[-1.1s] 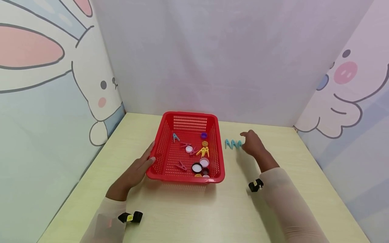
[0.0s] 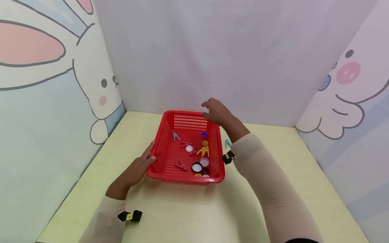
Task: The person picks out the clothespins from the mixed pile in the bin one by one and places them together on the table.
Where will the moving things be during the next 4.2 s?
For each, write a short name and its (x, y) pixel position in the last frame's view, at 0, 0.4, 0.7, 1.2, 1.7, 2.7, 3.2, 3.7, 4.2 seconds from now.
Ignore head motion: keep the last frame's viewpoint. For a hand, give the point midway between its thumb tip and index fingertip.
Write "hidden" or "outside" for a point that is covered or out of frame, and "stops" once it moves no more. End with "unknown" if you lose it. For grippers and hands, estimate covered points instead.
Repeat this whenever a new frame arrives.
light blue clothespin: (176, 136) (176, 136) (176, 136) (176, 136) (176, 136) (177, 134) (180, 133) (182, 133) (184, 136)
right hand: (202, 110) (184, 121) (180, 136) (181, 143) unknown

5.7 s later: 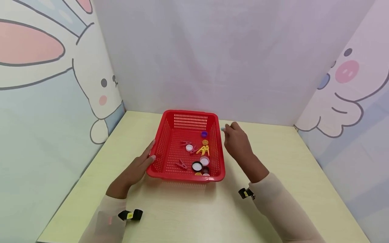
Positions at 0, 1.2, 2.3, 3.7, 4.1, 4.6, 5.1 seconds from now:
light blue clothespin: (223, 129) hidden hidden (230, 150) stops
right hand: (224, 130) (231, 151) (231, 153) (233, 152) (232, 145) (225, 138) (216, 135)

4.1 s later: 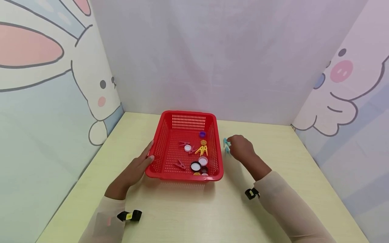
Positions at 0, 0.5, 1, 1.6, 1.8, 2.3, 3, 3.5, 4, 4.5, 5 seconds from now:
right hand: (231, 145) (223, 138) (214, 135) (204, 152) (205, 155) (204, 158) (206, 159) (205, 160) (204, 158) stops

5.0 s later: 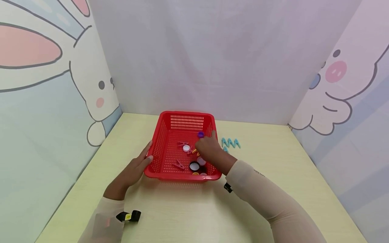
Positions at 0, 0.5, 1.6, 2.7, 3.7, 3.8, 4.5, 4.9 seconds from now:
yellow clothespin: hidden hidden hidden hidden (201, 131) (205, 129) (227, 130) (229, 134)
right hand: (201, 157) (198, 159) (202, 158) (201, 157) (203, 140) (206, 136) (227, 134) (229, 138)

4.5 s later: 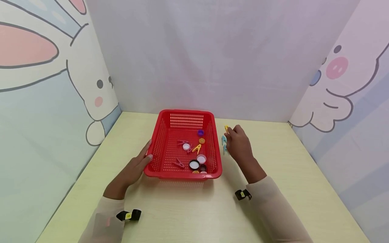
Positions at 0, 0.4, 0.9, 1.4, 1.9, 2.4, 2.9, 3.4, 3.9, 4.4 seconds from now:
yellow clothespin: (227, 128) (229, 132) (233, 138) (232, 147) stops
right hand: (226, 133) (229, 136) (233, 142) (234, 151) (233, 152) (232, 152) (233, 153) (235, 151) (236, 149) (234, 143)

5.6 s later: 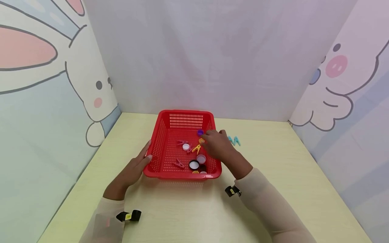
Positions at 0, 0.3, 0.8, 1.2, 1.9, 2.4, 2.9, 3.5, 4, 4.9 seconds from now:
yellow clothespin: (197, 148) (197, 148) (197, 148) (196, 149) (194, 151) hidden hidden hidden (201, 131) (224, 129)
right hand: (201, 145) (197, 150) (196, 157) (198, 162) (198, 161) (195, 153) (197, 151) (200, 149) (201, 139) (225, 134)

